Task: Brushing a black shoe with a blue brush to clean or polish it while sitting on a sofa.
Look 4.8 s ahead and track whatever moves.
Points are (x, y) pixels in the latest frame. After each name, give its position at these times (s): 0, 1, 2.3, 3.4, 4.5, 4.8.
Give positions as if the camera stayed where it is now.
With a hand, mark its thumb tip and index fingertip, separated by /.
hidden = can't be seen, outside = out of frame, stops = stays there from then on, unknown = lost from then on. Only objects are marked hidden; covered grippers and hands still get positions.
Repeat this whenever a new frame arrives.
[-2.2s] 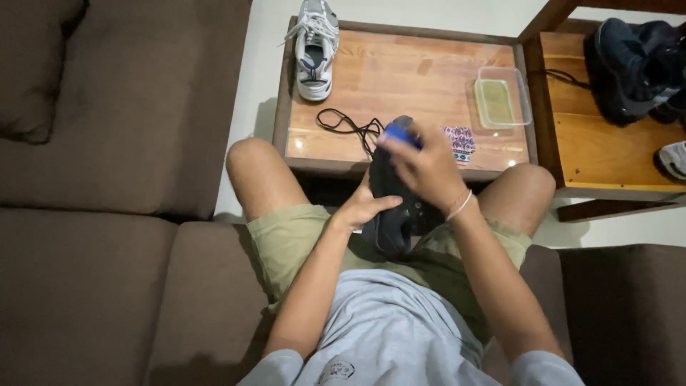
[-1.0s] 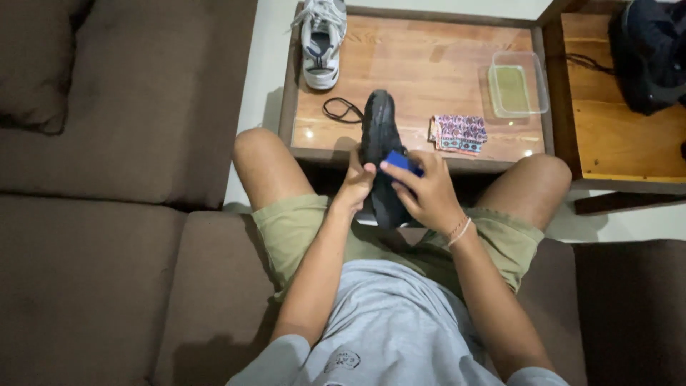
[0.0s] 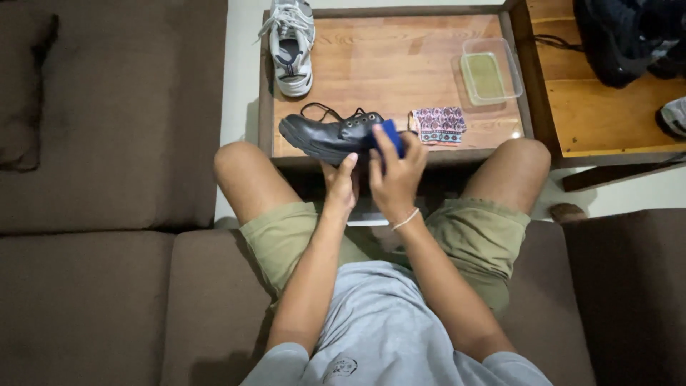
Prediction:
black leather shoe: (341, 138) (333, 146) (359, 145) (371, 167) (387, 177) (384, 172)
blue shoe brush: (390, 139) (392, 156) (375, 190) (391, 141) (403, 110) (397, 105)
left hand: (360, 148)/(329, 134) (321, 130)/(348, 130) (340, 149)/(377, 146) (367, 170)/(379, 152) (398, 187)/(369, 137) (400, 186)/(384, 151)
right hand: (375, 151)/(376, 128) (389, 172)/(389, 147) (372, 210)/(363, 191) (387, 162)/(378, 140) (397, 129)/(384, 112) (394, 125)/(378, 104)

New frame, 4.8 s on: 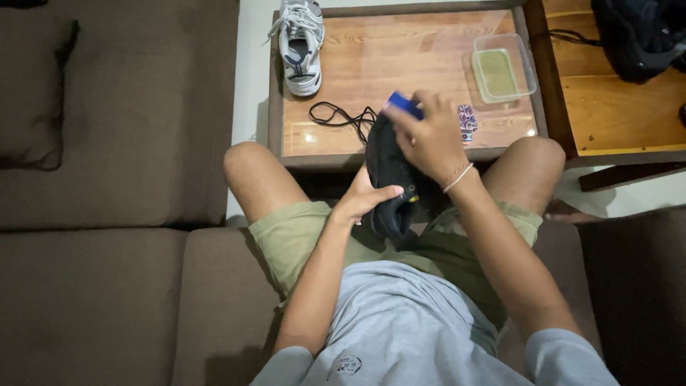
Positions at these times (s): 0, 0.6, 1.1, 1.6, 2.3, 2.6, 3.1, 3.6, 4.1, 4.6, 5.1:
black leather shoe: (391, 174) (390, 163) (389, 164) (389, 169) (380, 161) (369, 157) (373, 162) (366, 142) (350, 149) (351, 141) (360, 142)
blue shoe brush: (404, 107) (369, 147) (376, 143) (408, 107) (394, 122) (383, 149) (379, 137) (393, 167) (389, 154) (421, 148) (425, 142)
left hand: (408, 189)/(391, 153) (405, 190)/(389, 152) (403, 192)/(388, 153) (400, 193)/(384, 149) (369, 162)/(371, 149) (354, 152)/(359, 138) (387, 176)/(367, 143) (371, 162)/(345, 140) (332, 153)/(352, 141) (335, 155)/(329, 141) (352, 152)/(339, 138)
right hand: (401, 127)/(384, 107) (369, 164)/(355, 156) (378, 159)/(358, 150) (400, 124)/(388, 102) (393, 142)/(376, 122) (379, 164)/(363, 151) (376, 153)/(358, 143) (385, 182)/(377, 160) (376, 169)/(371, 147) (406, 158)/(411, 135) (409, 151)/(416, 128)

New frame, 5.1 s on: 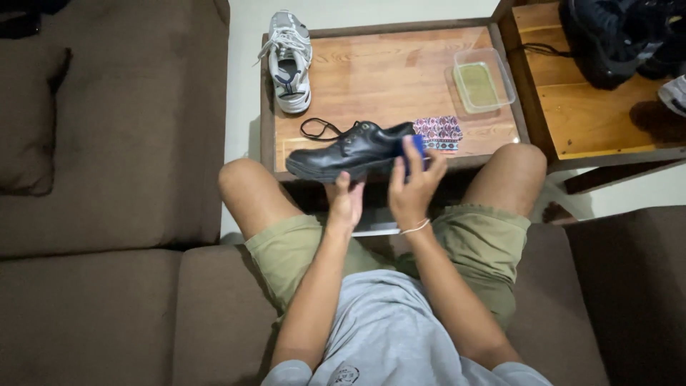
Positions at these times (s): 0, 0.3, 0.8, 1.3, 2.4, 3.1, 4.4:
black leather shoe: (352, 153) (348, 155) (345, 161) (340, 158) (366, 176) (360, 165) (376, 190)
blue shoe brush: (414, 151) (420, 153) (421, 154) (394, 171) (392, 152) (373, 178) (385, 154)
left hand: (344, 163)/(331, 150) (334, 167)/(329, 153) (322, 169)/(337, 157) (310, 166)/(333, 154) (318, 153)/(360, 150) (303, 169)/(335, 166) (371, 186)/(374, 167)
right hand: (399, 161)/(405, 138) (406, 162)/(410, 141) (410, 164)/(415, 142) (386, 185)/(385, 163) (391, 166)/(386, 143) (371, 201)/(359, 183) (382, 174)/(371, 158)

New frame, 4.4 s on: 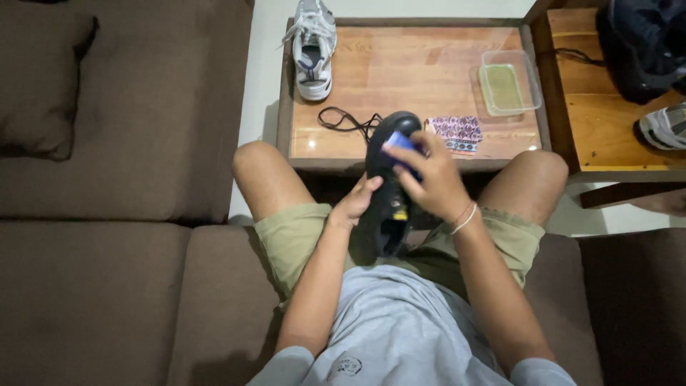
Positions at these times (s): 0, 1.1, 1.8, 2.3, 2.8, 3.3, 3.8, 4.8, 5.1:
black leather shoe: (388, 184) (392, 181) (395, 181) (384, 180) (385, 174) (366, 163) (356, 147) (351, 151) (349, 153)
blue shoe brush: (402, 148) (396, 148) (408, 124) (396, 133) (391, 125) (379, 148) (377, 170) (391, 196) (395, 170)
left hand: (384, 179)/(388, 161) (400, 192)/(389, 153) (401, 191)/(390, 158) (369, 148)/(385, 150) (365, 149)/(364, 141) (347, 141)/(355, 138) (335, 146)/(338, 143) (329, 144)/(338, 149) (325, 149)/(332, 154)
right hand: (397, 168)/(388, 150) (393, 167)/(380, 148) (400, 142)/(394, 116) (389, 149)/(382, 123) (388, 140)/(382, 113) (373, 165)/(367, 140) (369, 184)/(360, 164) (382, 209)/(378, 188) (388, 185)/(384, 158)

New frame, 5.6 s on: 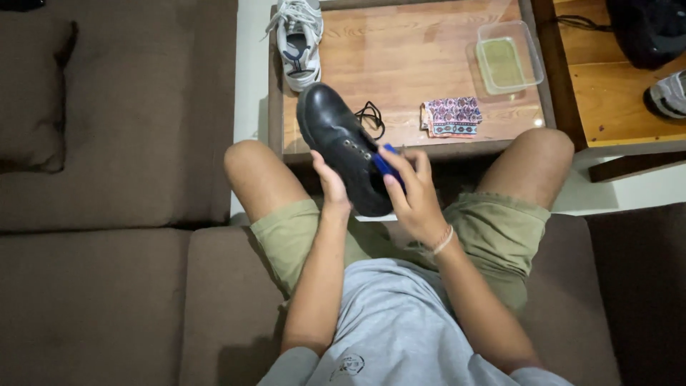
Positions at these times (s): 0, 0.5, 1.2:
black leather shoe: (343, 148) (349, 150) (360, 153)
blue shoe brush: (387, 164) (399, 170) (406, 175)
left hand: (319, 147)/(340, 137) (340, 145)/(363, 136) (351, 148)/(368, 142)
right hand: (389, 177)/(382, 151) (401, 180)/(395, 154) (410, 186)/(404, 162)

